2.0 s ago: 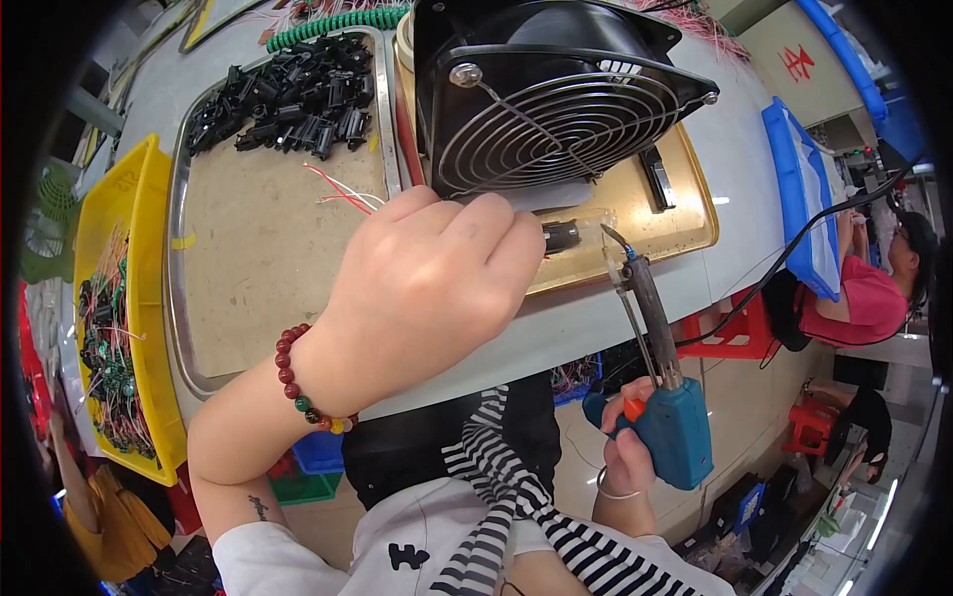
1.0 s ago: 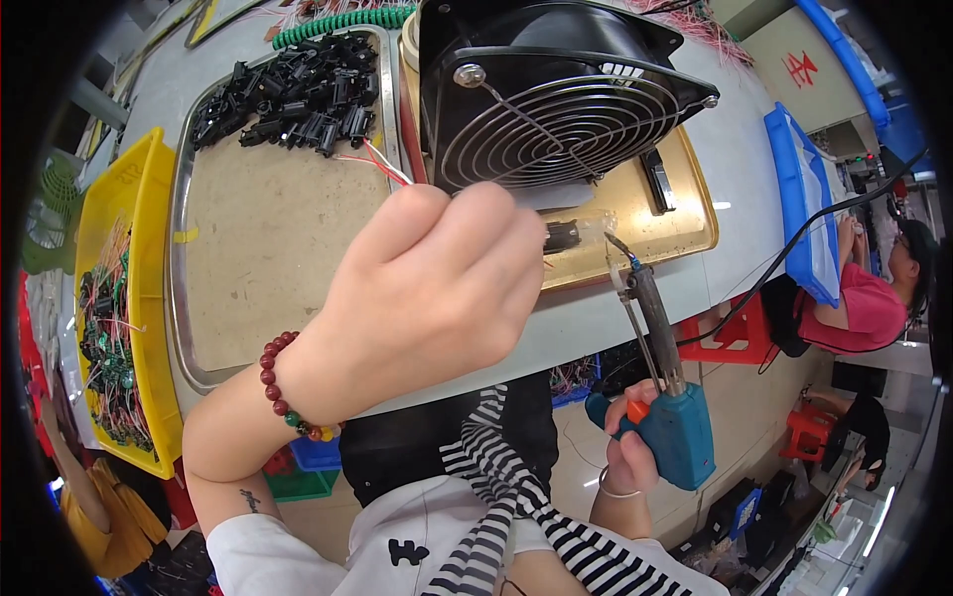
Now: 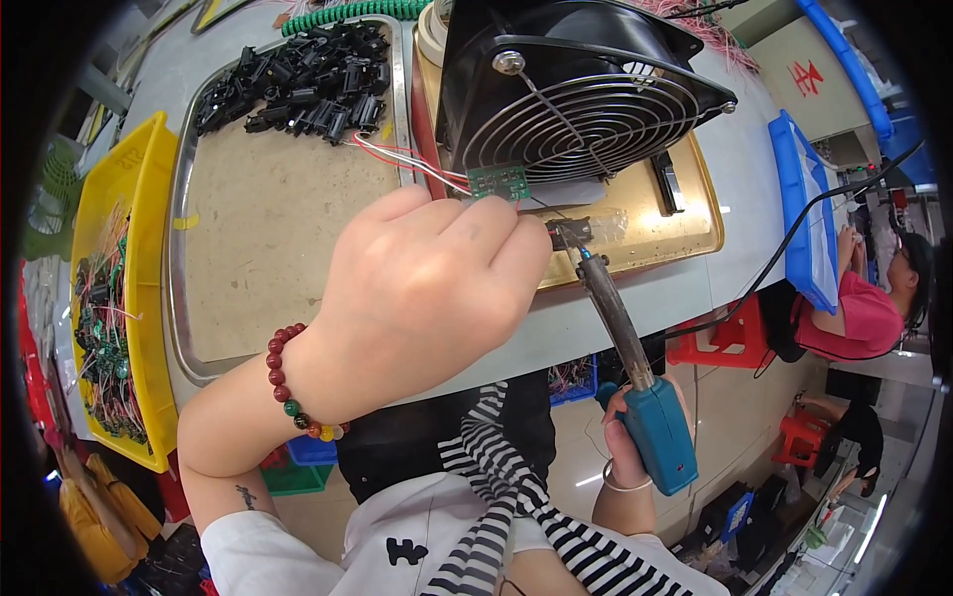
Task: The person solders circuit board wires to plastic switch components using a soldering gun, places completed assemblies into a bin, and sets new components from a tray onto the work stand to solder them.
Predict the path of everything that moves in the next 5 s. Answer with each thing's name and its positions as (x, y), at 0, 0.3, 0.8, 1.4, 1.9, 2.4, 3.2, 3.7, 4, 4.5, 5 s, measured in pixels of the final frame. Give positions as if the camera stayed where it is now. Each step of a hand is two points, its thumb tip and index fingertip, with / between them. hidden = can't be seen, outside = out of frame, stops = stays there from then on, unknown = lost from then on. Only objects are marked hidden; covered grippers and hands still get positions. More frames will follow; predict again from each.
teal soldering gun: (651, 405) (652, 402) (649, 401) (676, 412) (682, 407) (642, 397) (656, 396) (670, 405) (674, 407) (685, 400) (671, 391)
green circuit board with wires: (499, 183) (499, 182) (499, 181) (499, 183) (496, 192) (481, 184) (496, 185) (498, 184) (499, 185) (502, 187) (317, 197)
left hand: (503, 254)/(515, 241) (506, 258)/(517, 240) (501, 258)/(514, 237) (498, 262)/(513, 238) (474, 257)/(481, 232) (492, 251)/(500, 242) (500, 260)/(518, 237) (501, 260)/(521, 233) unknown
right hand: (601, 423)/(627, 391) (601, 423)/(621, 394) (601, 415)/(615, 394) (621, 432)/(650, 385) (635, 430)/(653, 381) (602, 420)/(620, 390) (610, 414)/(615, 401) (620, 427)/(626, 394) (624, 429)/(637, 386) (637, 432)/(656, 371) (628, 423)/(647, 368)

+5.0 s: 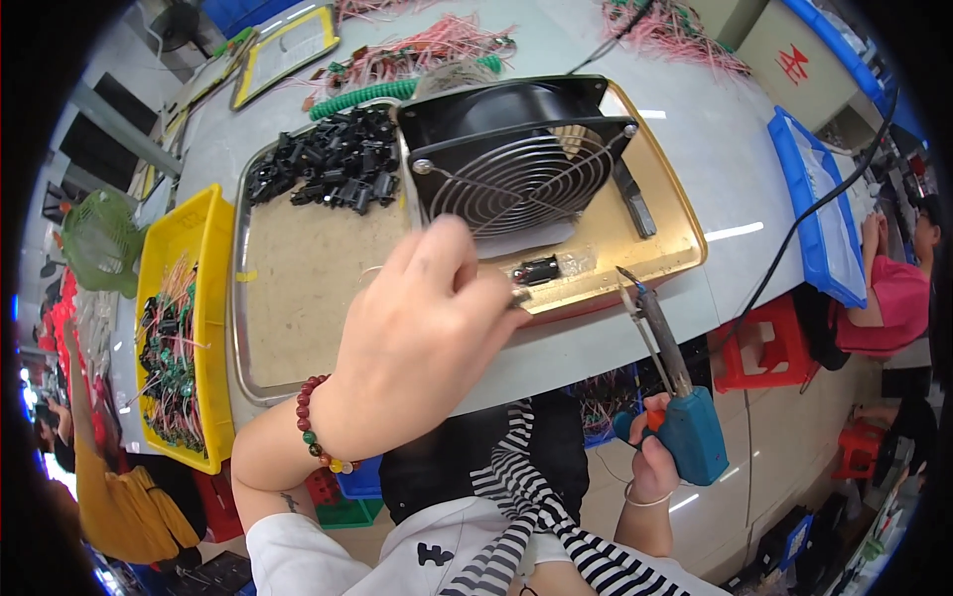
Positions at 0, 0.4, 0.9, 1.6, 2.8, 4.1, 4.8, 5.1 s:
teal soldering gun: (686, 410) (710, 399) (695, 391) (693, 400) (696, 405) stops
green circuit board with wires: (350, 256) (242, 277) (190, 238) hidden hidden hidden hidden hidden
black plastic switch component: (536, 271) (337, 286) (205, 267) hidden hidden hidden hidden hidden
black plastic switch component: hidden hidden hidden (275, 180) (465, 275) (500, 281) stops
black plastic switch component: hidden hidden hidden hidden hidden hidden (375, 211) (352, 247)
left hand: (513, 317)/(499, 288) (262, 289)/(258, 291) (199, 236)/(194, 237) (268, 201)/(265, 189) (442, 294)/(443, 275) (371, 234)/(371, 220) (371, 228)/(369, 217) (368, 254)/(365, 242)
right hand: (644, 442)/(663, 389) (673, 435)/(694, 386) (655, 431)/(670, 382) (655, 440)/(667, 388) stops

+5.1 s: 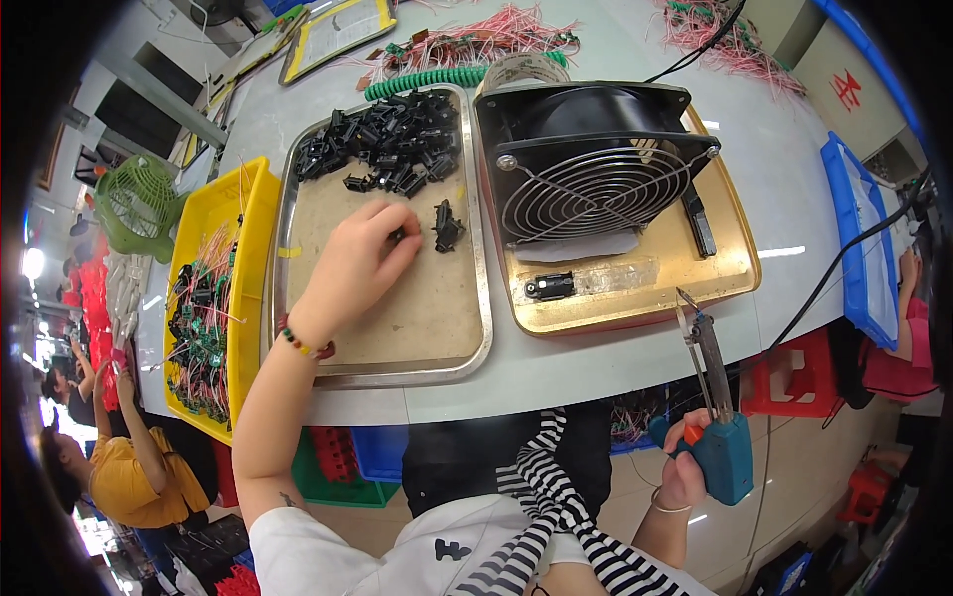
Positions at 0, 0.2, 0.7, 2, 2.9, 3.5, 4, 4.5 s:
teal soldering gun: (724, 432) (727, 430) (728, 435) (744, 426) (726, 424) (729, 432) (728, 442) (732, 449)
black plastic switch component: (396, 235) (400, 277) (437, 293) (602, 278) stops
green circuit board with wires: hidden hidden hidden hidden (191, 102) (458, 327) (437, 317) (501, 275)
left hand: (413, 244)/(410, 232) (411, 293)/(404, 274) (430, 310)/(426, 285) (335, 47)/(330, 48) (212, 72)/(210, 70) (388, 341)/(387, 332) (436, 346)/(431, 314) (537, 296)/(531, 295)
right hand: (677, 459)/(702, 408) (682, 457)/(703, 405) (681, 459)/(708, 409) (698, 455)/(729, 402) (681, 452)/(702, 402) (683, 460)/(709, 410) (678, 468)/(705, 419) (684, 470)/(712, 423)

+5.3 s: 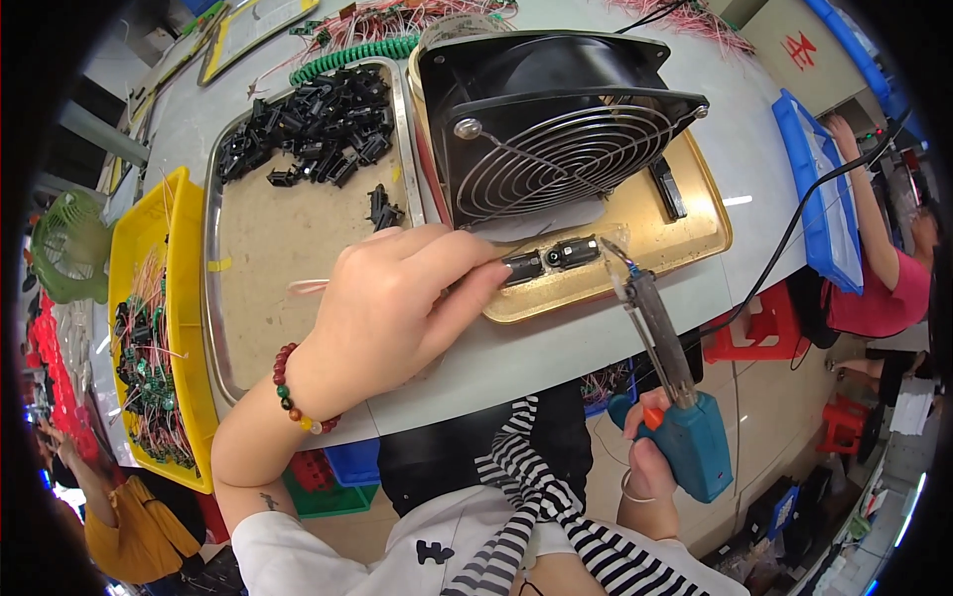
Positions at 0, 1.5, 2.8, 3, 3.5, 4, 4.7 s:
teal soldering gun: (689, 419) (647, 427) (663, 425) (664, 426) (670, 423) (669, 424) (644, 422)
green circuit board with wires: hidden hidden (454, 288) (451, 277) (446, 249) (440, 221) (446, 221)
left hand: (486, 275)/(484, 264) (466, 290)/(497, 262) (469, 293)/(497, 260) (469, 292)/(496, 262) (451, 298)/(479, 278) (451, 285)/(463, 274) (450, 282)/(455, 275)
right hand: (637, 439)/(650, 395) (594, 448)/(606, 426) (609, 454)/(622, 407) (609, 455)/(623, 406) (615, 455)/(631, 404) (614, 448)/(627, 408) (598, 443)/(617, 412)

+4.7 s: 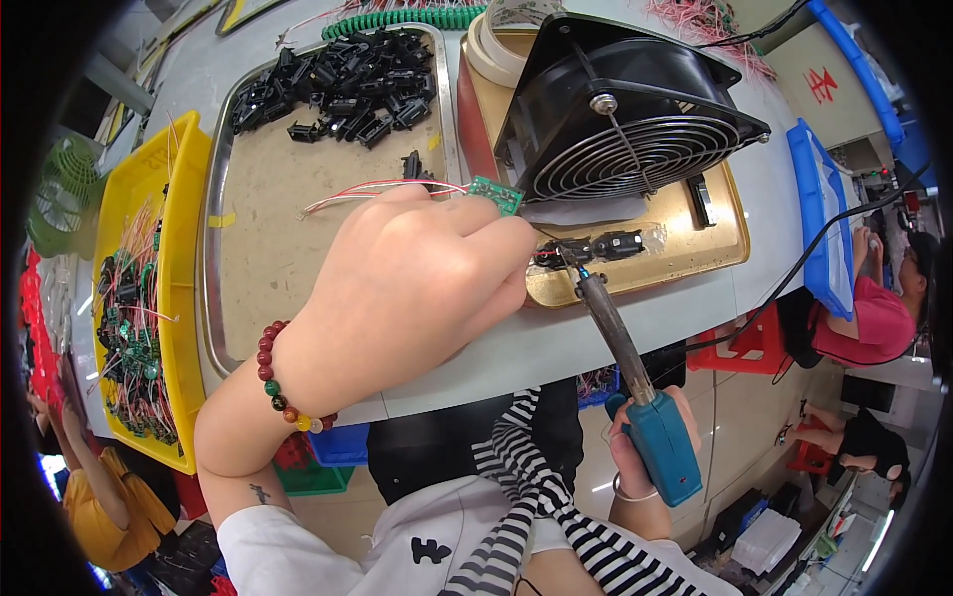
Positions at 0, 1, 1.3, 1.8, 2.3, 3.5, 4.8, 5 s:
teal soldering gun: (652, 417) (673, 422) (675, 422) (676, 418) (699, 391) (696, 403) (707, 406) (707, 400)
black plastic switch component: (563, 253) (563, 253) (563, 253) (563, 253) (248, 60) hidden hidden hidden
green circuit board with wires: (496, 195) (493, 196) (490, 197) (474, 256) (127, 173) hidden hidden hidden
left hand: (491, 259)/(501, 252) (495, 258)/(500, 253) (499, 256)/(504, 252) (501, 287)/(459, 250) (146, 164)/(159, 171) (329, 193)/(308, 176) (318, 46)/(321, 42) (306, 31)/(306, 31)
right hand: (606, 436)/(628, 406) (627, 436)/(636, 404) (628, 436)/(638, 403) (634, 426)/(641, 403) (659, 423)/(674, 373) (648, 432)/(671, 379) (671, 431)/(685, 387) (669, 426)/(686, 383)

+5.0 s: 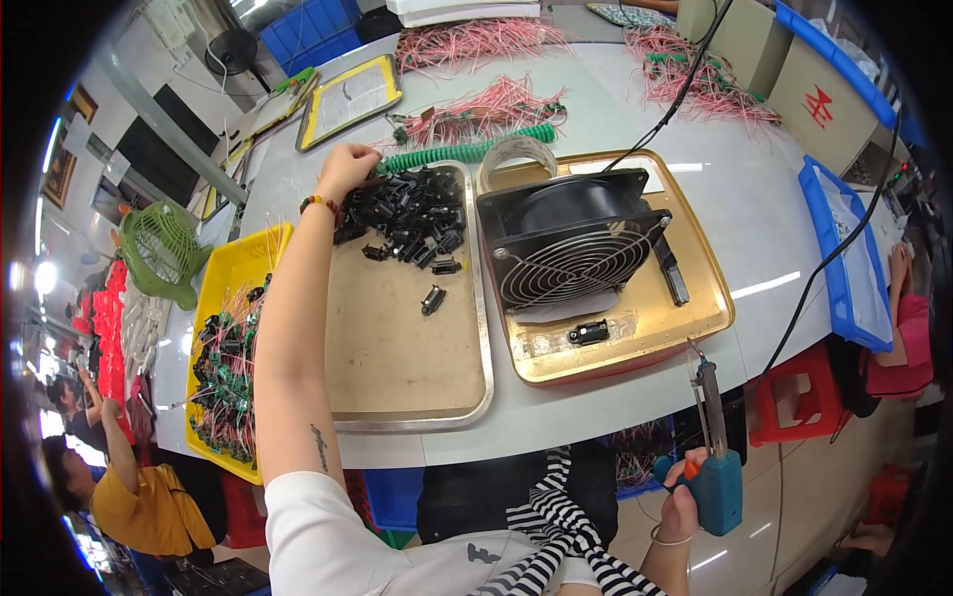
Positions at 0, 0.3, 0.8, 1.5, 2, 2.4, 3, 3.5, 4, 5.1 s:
green circuit board with wires: (380, 165) (357, 157) (361, 185) (390, 349) (391, 365) (405, 390) (427, 384) (510, 382) (493, 364) hidden
left hand: (370, 158)/(370, 156) (343, 142)/(351, 144) (321, 200)/(330, 227) (384, 387)/(375, 383) (395, 382)/(392, 363) (414, 398)/(400, 388) (452, 407)/(448, 394) (520, 387)/(518, 382) (518, 367)/(530, 369) (570, 367)/(575, 358)

